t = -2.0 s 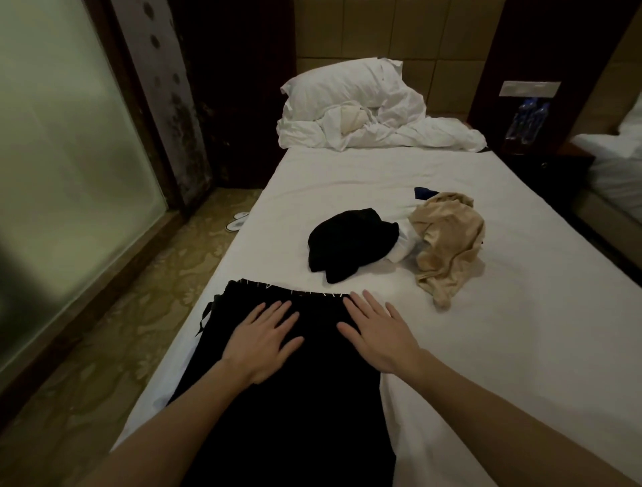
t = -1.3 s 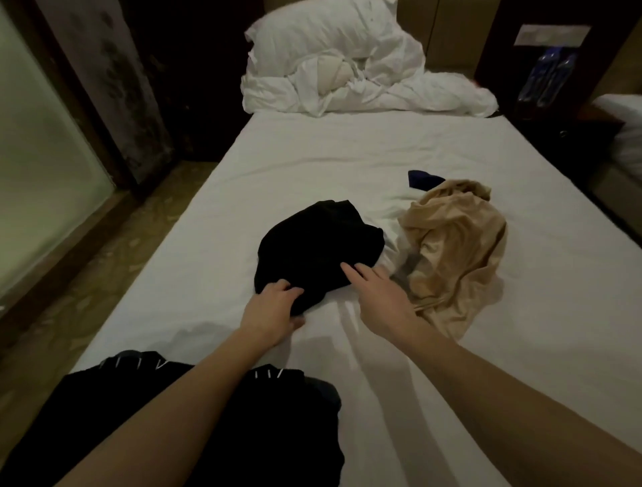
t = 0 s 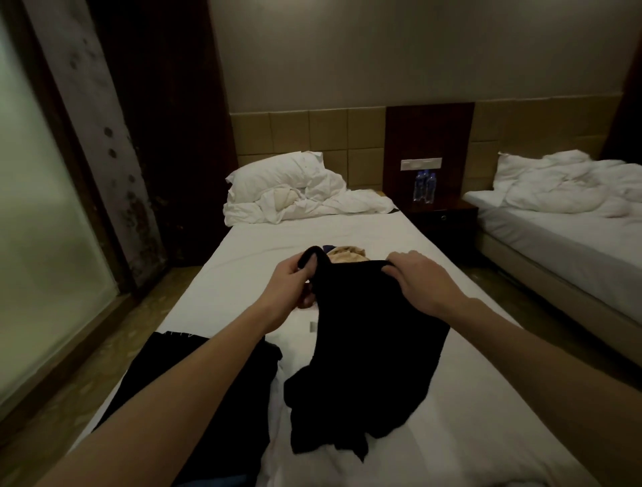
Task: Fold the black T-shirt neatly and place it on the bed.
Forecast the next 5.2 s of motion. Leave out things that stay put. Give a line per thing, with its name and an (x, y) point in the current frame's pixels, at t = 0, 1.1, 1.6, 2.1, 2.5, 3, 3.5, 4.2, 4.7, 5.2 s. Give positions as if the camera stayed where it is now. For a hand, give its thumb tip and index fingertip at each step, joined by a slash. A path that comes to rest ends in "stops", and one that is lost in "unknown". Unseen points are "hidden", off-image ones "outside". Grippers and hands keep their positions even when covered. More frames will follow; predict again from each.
black T-shirt: (369, 346) (337, 372) (324, 351) (333, 335) (375, 303) (382, 355) (362, 365) (364, 378) (370, 384) (380, 379)
left hand: (317, 255)/(325, 267) (277, 294)/(271, 315) (242, 279)/(255, 276) (248, 241)/(243, 252) (195, 126)/(219, 128) (254, 233)/(263, 227) (298, 285)/(295, 285) (310, 310)/(306, 308) (278, 342)/(269, 342) (340, 293)/(332, 300)
right hand: (385, 267)/(388, 267) (376, 361)/(373, 348) (397, 316)/(390, 310) (488, 267)/(480, 254) (564, 114)/(560, 97) (472, 218)/(452, 212) (399, 276)/(397, 282) (385, 307)/(389, 304) (428, 337)/(441, 346) (420, 309)/(426, 311)

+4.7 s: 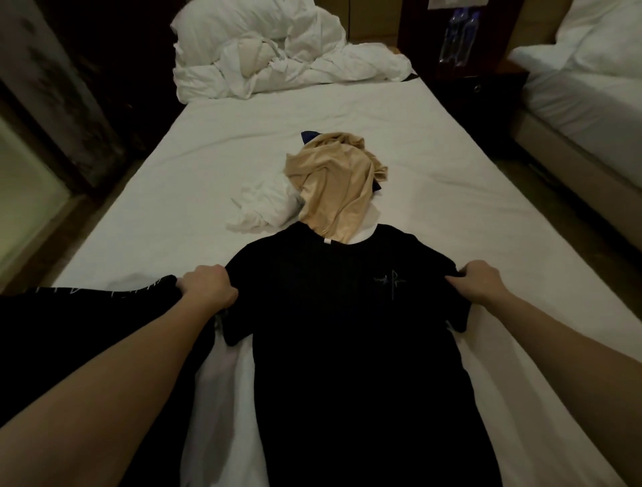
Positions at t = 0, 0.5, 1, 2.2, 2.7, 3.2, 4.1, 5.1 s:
black T-shirt: (356, 351) (370, 349) (364, 376) (342, 434) (339, 417) (340, 399) (338, 404) (346, 299)
left hand: (226, 287)/(214, 286) (318, 216)/(307, 225) (296, 305)/(285, 300) outside outside outside (277, 409)/(279, 376) (286, 242)/(286, 243)
right hand: (446, 277)/(466, 292) (444, 242)/(451, 243) (363, 276)/(358, 265) outside outside outside (451, 432)/(477, 485) (382, 226)/(388, 242)

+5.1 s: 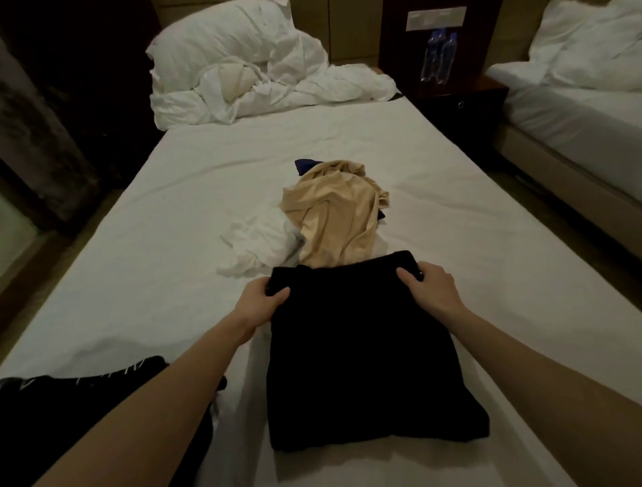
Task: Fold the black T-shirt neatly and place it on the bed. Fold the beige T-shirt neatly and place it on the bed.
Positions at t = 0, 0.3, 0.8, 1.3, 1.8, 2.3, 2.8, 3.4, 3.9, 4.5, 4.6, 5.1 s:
black T-shirt: (363, 353) (367, 364) (358, 333) (348, 419) outside outside outside (85, 460) stops
beige T-shirt: (336, 211) (336, 211) (336, 211) (336, 211) (336, 211) (336, 211) (336, 211) (336, 211) (336, 211) (326, 229) (329, 240) outside
left hand: (288, 290)/(287, 289) (290, 290)/(284, 294) (246, 291)/(256, 279) outside unknown
right hand: (398, 265)/(406, 283) (391, 281)/(409, 271) (442, 270)/(433, 259) outside unknown

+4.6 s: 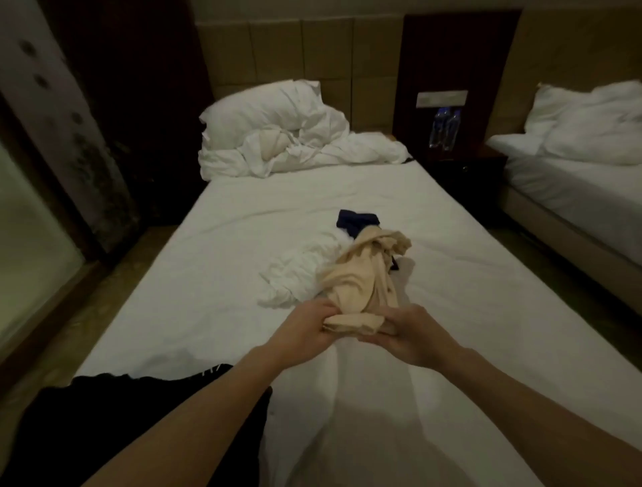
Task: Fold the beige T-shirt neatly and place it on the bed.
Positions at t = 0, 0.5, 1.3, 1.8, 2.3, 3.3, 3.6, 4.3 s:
beige T-shirt: (363, 278) (363, 428) (369, 398) (350, 435) (311, 483) (306, 480) (273, 458) outside
left hand: (352, 329)/(341, 332) (329, 439)/(292, 430) (323, 313)/(347, 349) (243, 440)/(236, 407) (324, 365)/(329, 343) (280, 398)/(323, 362) (240, 344)/(289, 362) (386, 448)/(425, 372)
right hand: (360, 336)/(373, 326) (421, 426)/(466, 429) (507, 356)/(484, 368) (477, 317)/(483, 354) (309, 424)/(346, 376) (349, 395)/(337, 370) (350, 473)/(342, 462) (420, 367)/(381, 364)

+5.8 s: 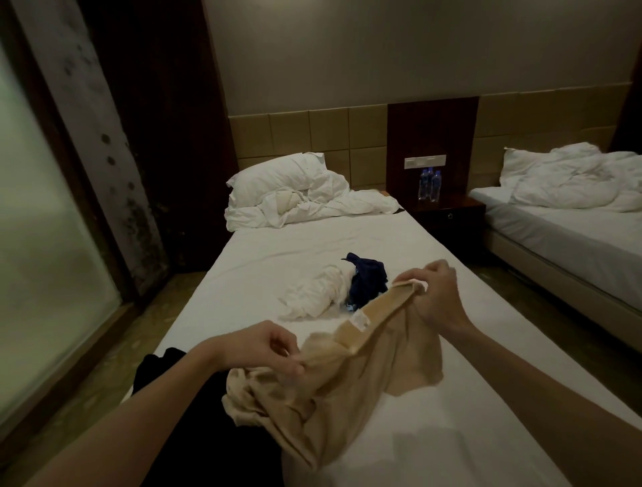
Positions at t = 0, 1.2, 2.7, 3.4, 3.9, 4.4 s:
beige T-shirt: (336, 377) (336, 311) (368, 331) (366, 380) (364, 386) (383, 375)
left hand: (305, 371)/(294, 368) (295, 243)/(288, 243) (312, 234)/(305, 238) (324, 314)/(317, 313) (282, 344)/(270, 348) (337, 289)/(331, 294)
right hand: (408, 289)/(395, 283) (397, 267)/(391, 269) (413, 219)/(414, 226) (384, 310)/(388, 314) (435, 343)/(442, 344) (413, 301)/(419, 304)

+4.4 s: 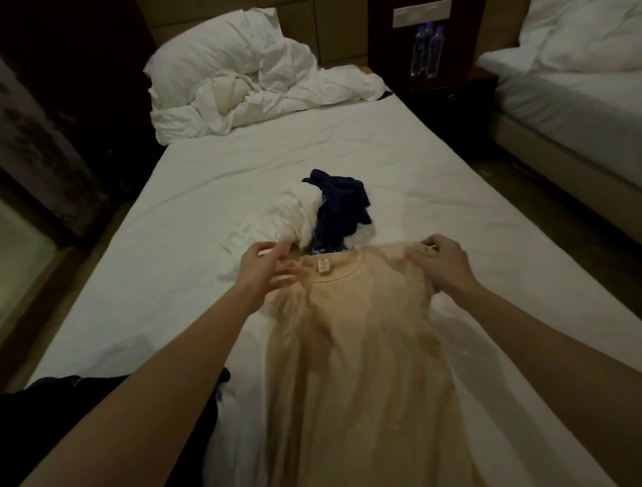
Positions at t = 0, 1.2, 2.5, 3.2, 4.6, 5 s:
beige T-shirt: (361, 367) outside (347, 465) (317, 392) (301, 362) outside
left hand: (287, 242)/(280, 247) outside outside (240, 366)/(252, 361) (183, 321)/(189, 316) outside
right hand: (406, 249)/(416, 251) outside outside (369, 360)/(374, 361) (388, 285)/(389, 262) outside/(449, 443)

